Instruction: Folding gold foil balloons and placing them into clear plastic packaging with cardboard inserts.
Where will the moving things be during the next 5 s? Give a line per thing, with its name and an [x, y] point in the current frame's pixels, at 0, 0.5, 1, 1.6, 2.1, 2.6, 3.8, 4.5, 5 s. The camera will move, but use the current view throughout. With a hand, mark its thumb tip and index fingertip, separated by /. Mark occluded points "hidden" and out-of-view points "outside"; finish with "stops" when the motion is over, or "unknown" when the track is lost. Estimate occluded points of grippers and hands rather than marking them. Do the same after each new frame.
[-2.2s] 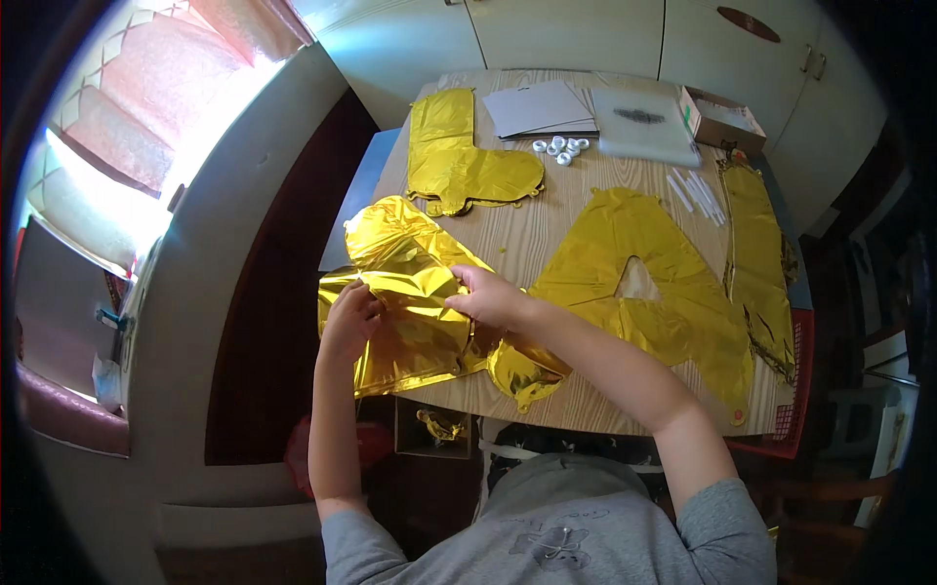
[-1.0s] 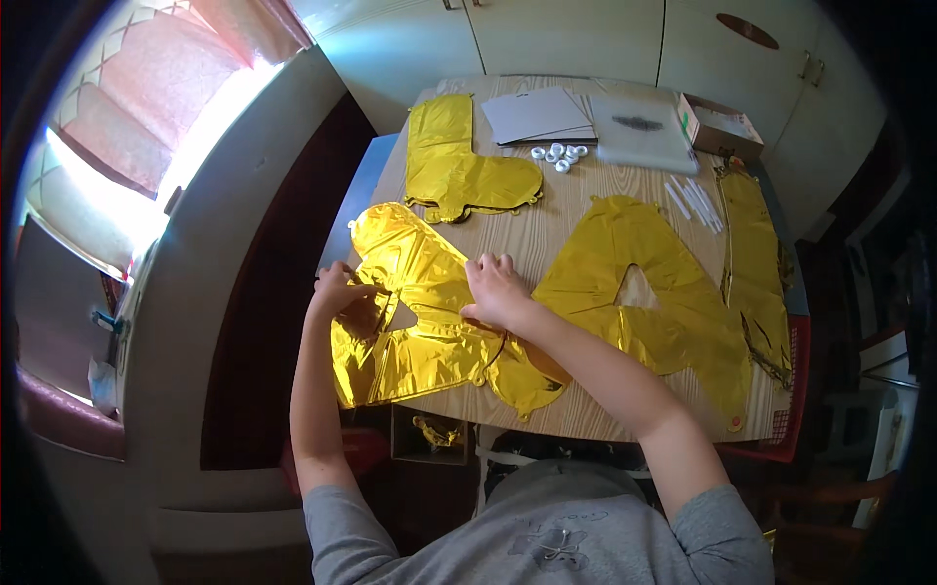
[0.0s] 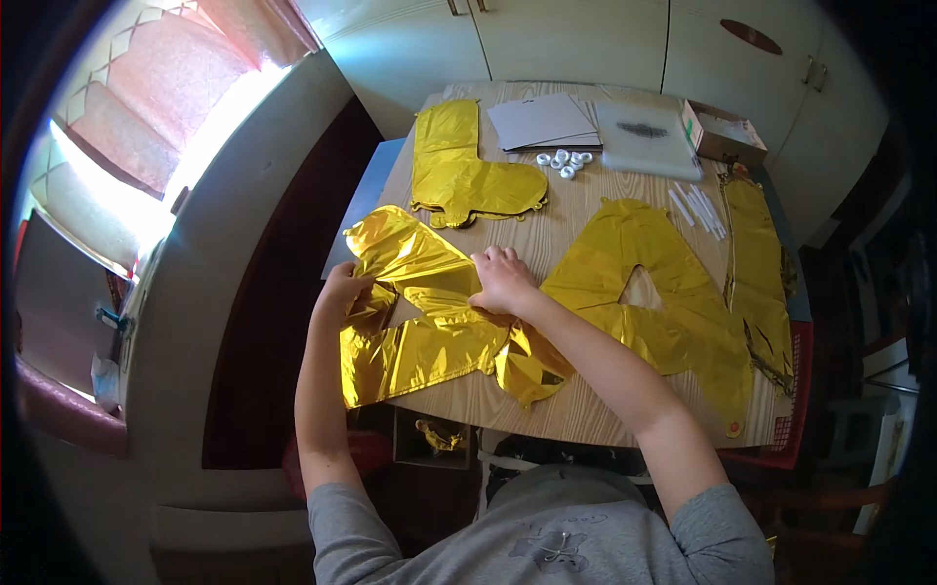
left hand: [371, 278]/[368, 278] [373, 264]/[366, 265] [382, 267]/[371, 264] [295, 334]/[287, 332] [318, 381]/[352, 355] [320, 358]/[314, 349] [334, 378]/[343, 364] [355, 390]/[359, 377] [355, 399]/[365, 376]
right hand: [472, 303]/[479, 261] [471, 291]/[472, 259] [475, 300]/[471, 270] [477, 301]/[466, 273] [478, 299]/[471, 272] [478, 298]/[473, 270] [476, 362]/[442, 317] [483, 334]/[469, 322] [487, 325]/[472, 314]

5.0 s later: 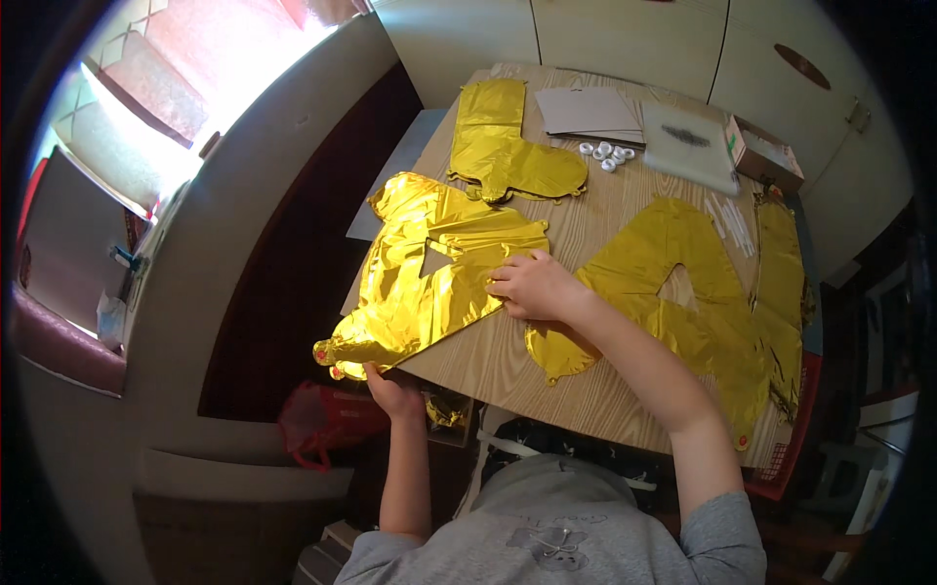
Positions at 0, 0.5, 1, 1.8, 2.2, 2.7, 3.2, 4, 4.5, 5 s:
long gold foil letter balloon: [779, 295] [779, 295] [779, 295] [779, 295] [779, 295] [784, 288] [788, 293] [790, 307] [799, 314] [858, 358]
left hand: [365, 361]/[379, 339] [360, 366]/[377, 340] [494, 417]/[498, 410] [561, 389]/[577, 338] [593, 385]/[622, 317] [729, 354]/[746, 329] [779, 309]/[767, 316] [779, 314]/[767, 288] [766, 354]/[782, 306] [762, 360]/[783, 306]
right hand: [511, 303]/[497, 290] [509, 302]/[495, 289] [622, 315]/[611, 288] [657, 391]/[670, 348] [755, 344]/[768, 317] [772, 329]/[767, 328] [775, 324]/[773, 330] [805, 323]/[794, 317] [843, 334]/[836, 329] unknown

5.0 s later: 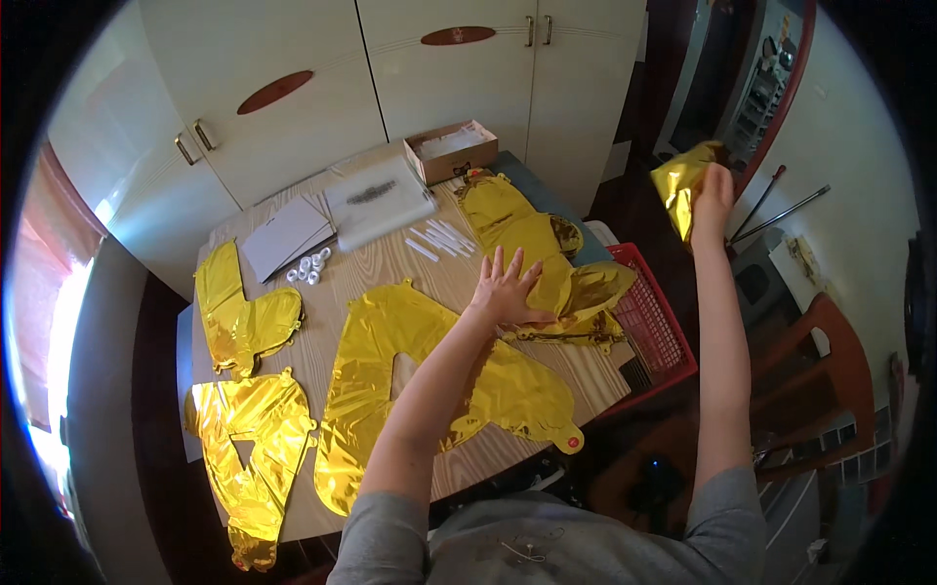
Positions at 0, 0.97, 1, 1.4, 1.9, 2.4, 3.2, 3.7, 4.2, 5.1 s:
long gold foil letter balloon: [644, 234] [412, 354] [413, 355] [411, 355] [403, 383] [415, 392] [428, 397] [425, 389] stops
left hand: [550, 319]/[538, 261] [386, 340]/[374, 312] [386, 340]/[374, 314] [389, 348]/[372, 309] [349, 367]/[343, 332] [356, 367]/[357, 340] [406, 394]/[390, 350] [409, 385]/[382, 342] [423, 395]/[396, 350] [421, 388]/[397, 344]
right hand: [714, 168]/[703, 163] [446, 455]/[446, 452] [447, 454]/[447, 451] [447, 454]/[442, 446] [451, 427]/[444, 401] [407, 323]/[406, 309] [484, 406]/[458, 377] [460, 383]/[441, 345] [433, 346]/[422, 319] [425, 320]/[414, 302]

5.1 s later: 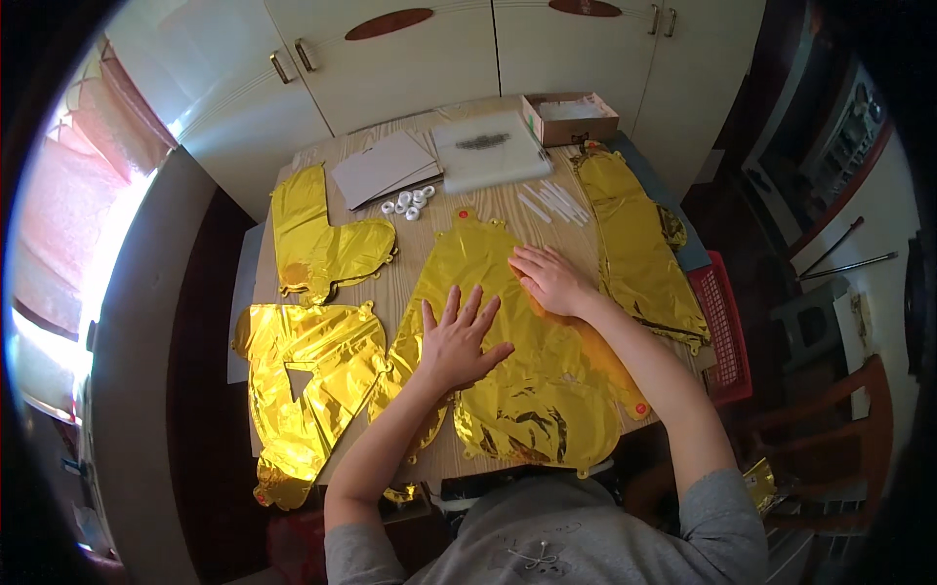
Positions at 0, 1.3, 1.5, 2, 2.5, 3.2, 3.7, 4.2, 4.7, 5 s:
gold foil letter L balloon: [315, 244] [303, 244] [300, 248] [298, 249] [303, 246] [300, 248] [304, 243] [309, 234] [288, 221] [288, 215]
left hand: [510, 348]/[493, 298] [352, 257]/[354, 253] [354, 257]/[355, 253] [362, 259]/[357, 257] [344, 254]/[343, 252] [352, 256]/[349, 254] [340, 251]/[337, 252] [338, 261]/[322, 248] [243, 207]/[245, 201] [235, 199]/[235, 195]
right hand: [524, 279]/[515, 258] [391, 256]/[395, 258] [385, 250]/[390, 249] [379, 247]/[383, 240] [382, 251]/[380, 249] [367, 250]/[362, 237] [374, 264]/[383, 255] [376, 269]/[361, 256] [368, 276]/[357, 258] [365, 276]/[354, 259]

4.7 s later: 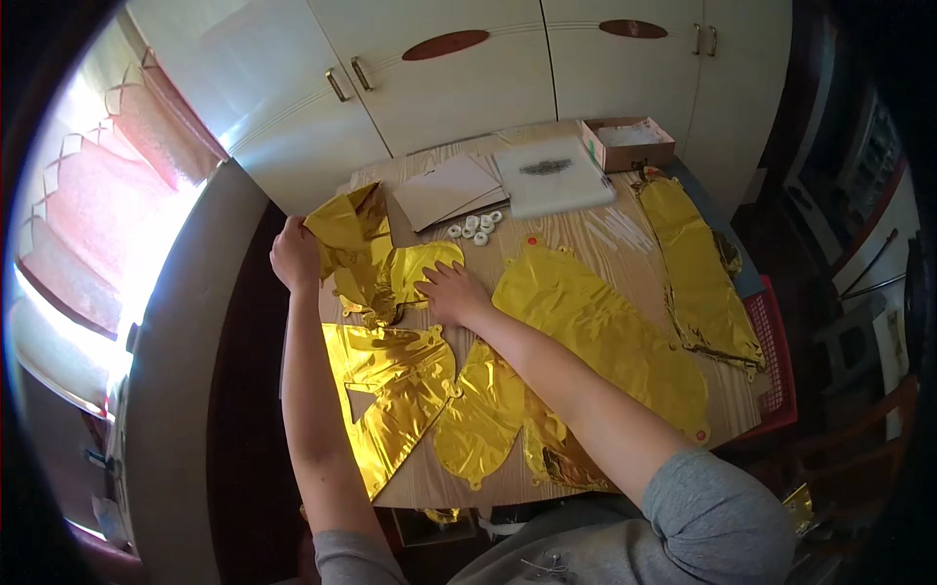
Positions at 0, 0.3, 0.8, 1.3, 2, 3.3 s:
gold foil letter L balloon: [351, 241] [352, 235] [336, 226] [344, 225] [455, 345] [585, 393]
left hand: [304, 224]/[305, 219] [296, 217]/[295, 212] [271, 210]/[270, 202] [281, 217]/[280, 209] [489, 399]/[487, 386] [627, 481]/[642, 460]
right hand: [432, 300]/[420, 281] [429, 300]/[417, 282] [428, 298]/[417, 283] [423, 302]/[418, 281] [485, 291]/[462, 331] [579, 308]/[578, 275]

